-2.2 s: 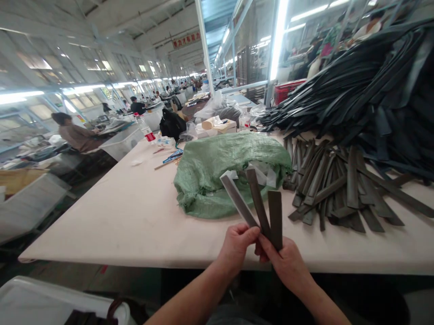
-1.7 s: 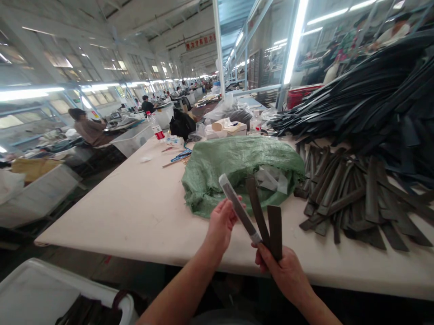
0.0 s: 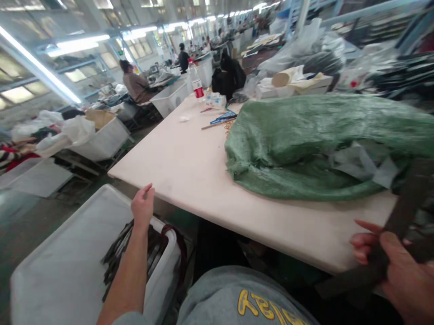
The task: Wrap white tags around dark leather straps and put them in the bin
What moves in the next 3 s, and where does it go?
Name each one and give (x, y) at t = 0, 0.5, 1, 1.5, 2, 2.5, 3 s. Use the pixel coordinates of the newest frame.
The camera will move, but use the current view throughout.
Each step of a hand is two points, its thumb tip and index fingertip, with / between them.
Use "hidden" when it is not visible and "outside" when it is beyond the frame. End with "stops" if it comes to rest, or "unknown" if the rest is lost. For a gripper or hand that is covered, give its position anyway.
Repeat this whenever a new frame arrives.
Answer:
dark leather strap: (403, 212) (412, 223) (426, 228) outside (388, 265) (396, 264) (393, 248)
dark leather strap: (422, 251) outside outside outside outside outside outside
translucent white tag: hidden hidden (383, 177) (396, 173) (360, 183) (372, 190) (391, 221)
left hand: (148, 192)/(148, 187) (362, 180)/(340, 185) (396, 174)/(364, 183) (393, 186)/(384, 191) (365, 182)/(369, 188) (372, 190)/(381, 198) (404, 222)/(395, 218)
right hand: (370, 226)/(353, 226) (399, 243)/(366, 232) (409, 247)/(373, 235) (428, 250)/(380, 236) (422, 323)/(379, 312) (413, 308)/(380, 307) (404, 280)/(358, 272)

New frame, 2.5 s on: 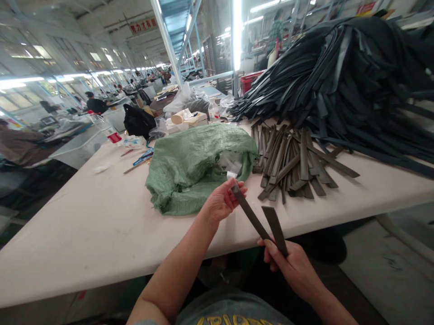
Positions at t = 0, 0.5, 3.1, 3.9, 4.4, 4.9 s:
dark leather strap: (254, 218) (245, 210) hidden hidden hidden hidden
dark leather strap: (277, 233) (267, 218) hidden (323, 222) (284, 201) (231, 204)
translucent white tag: (232, 179) (237, 195) hidden hidden hidden hidden
translucent white tag: hidden hidden hidden hidden (212, 180) (212, 236)
left hand: (232, 179)/(236, 182) (237, 195)/(241, 192) (230, 174)/(228, 179) (234, 155)/(233, 163) (219, 184)/(222, 188) (221, 248)/(222, 260)
right hand: (265, 241)/(262, 252) (253, 228)/(246, 236) unknown

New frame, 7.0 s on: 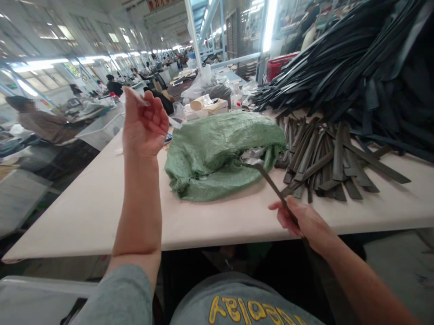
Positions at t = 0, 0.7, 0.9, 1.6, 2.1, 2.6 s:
dark leather strap: (281, 199) (257, 210) (254, 212) (236, 204) (232, 195) (226, 197)
translucent white tag: (138, 97) (216, 182) (216, 181) (217, 178) (228, 190) (235, 208)
left hand: (133, 108)/(162, 104) (225, 178)/(229, 183) (229, 183)/(232, 187) (233, 195)/(239, 192) (230, 196)/(235, 197) (228, 196)/(232, 196)
right hand: (284, 196)/(269, 209) (262, 221)/(267, 235) (257, 220)/(262, 233) (244, 220)/(241, 229) (241, 217)/(240, 228) (235, 216)/(238, 230)

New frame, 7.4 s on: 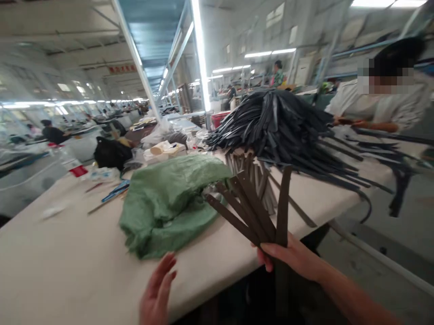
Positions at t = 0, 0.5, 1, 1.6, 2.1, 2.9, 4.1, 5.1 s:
bunch of dark leather straps: (261, 221) (248, 258) (275, 245) (272, 240) (267, 232) (286, 235) (230, 220) (275, 238)
dark leather strap: (234, 220) (222, 269) (254, 239) (250, 237) (248, 223) (261, 232) (208, 221) (249, 244)
translucent white tag: hidden hidden hidden hidden (196, 229) (231, 228) (214, 242) (204, 216)
left hand: (169, 275)/(170, 260) (222, 266)/(227, 265) (214, 201)/(215, 196) (215, 198)/(215, 198) (192, 221)/(199, 218) (227, 229)/(220, 236) (217, 247)/(210, 251) (209, 212)/(209, 217)
right hand: (261, 244)/(258, 252) (246, 285)/(245, 301) (267, 262)/(264, 273) (263, 261)/(259, 270) (258, 248)/(255, 252) (274, 258)/(271, 263) (223, 240)/(220, 243) (268, 271)/(263, 277)

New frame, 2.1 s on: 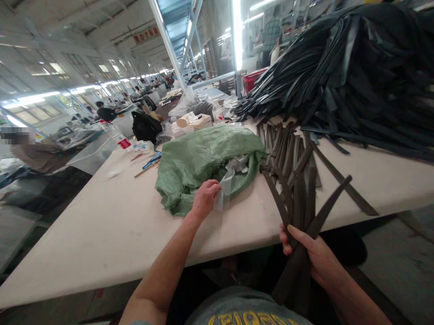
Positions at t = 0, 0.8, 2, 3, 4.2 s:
bunch of dark leather straps: (302, 212) (328, 218) (256, 195) (311, 220) (247, 177)
dark leather strap: (277, 200) (293, 211) (231, 193) (275, 220) (221, 183)
translucent white tag: (219, 199) (256, 202) (237, 213) (227, 188) (241, 213)
left hand: (216, 191)/(223, 189) (252, 202)/(243, 208) (239, 217)/(232, 220) (233, 184)/(233, 189) (245, 222)/(245, 228)
right hand: (287, 226)/(282, 229) (306, 239)/(301, 242) (246, 212)/(243, 214) (296, 249)/(288, 252) (240, 205)/(245, 208)

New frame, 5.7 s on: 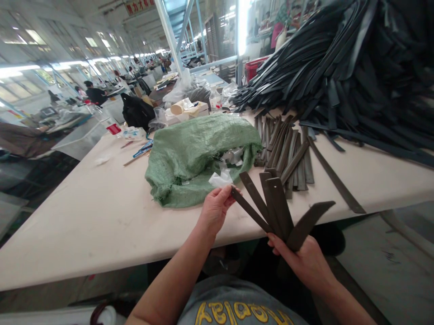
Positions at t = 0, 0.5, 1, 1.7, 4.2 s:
bunch of dark leather straps: (281, 217) (278, 212) (262, 191) (247, 201) hidden
dark leather strap: (252, 212) (244, 212) (230, 192) (213, 202) hidden
translucent white tag: (218, 181) (219, 181) (221, 174) (221, 214) hidden
left hand: (231, 186)/(232, 190) (240, 199)/(242, 203) (237, 198)/(241, 202) (201, 188)/(206, 185) (126, 225)/(121, 216)
right hand: (270, 237)/(271, 246) (262, 232)/(259, 244) (246, 217)/(245, 230) (232, 225)/(234, 238) unknown

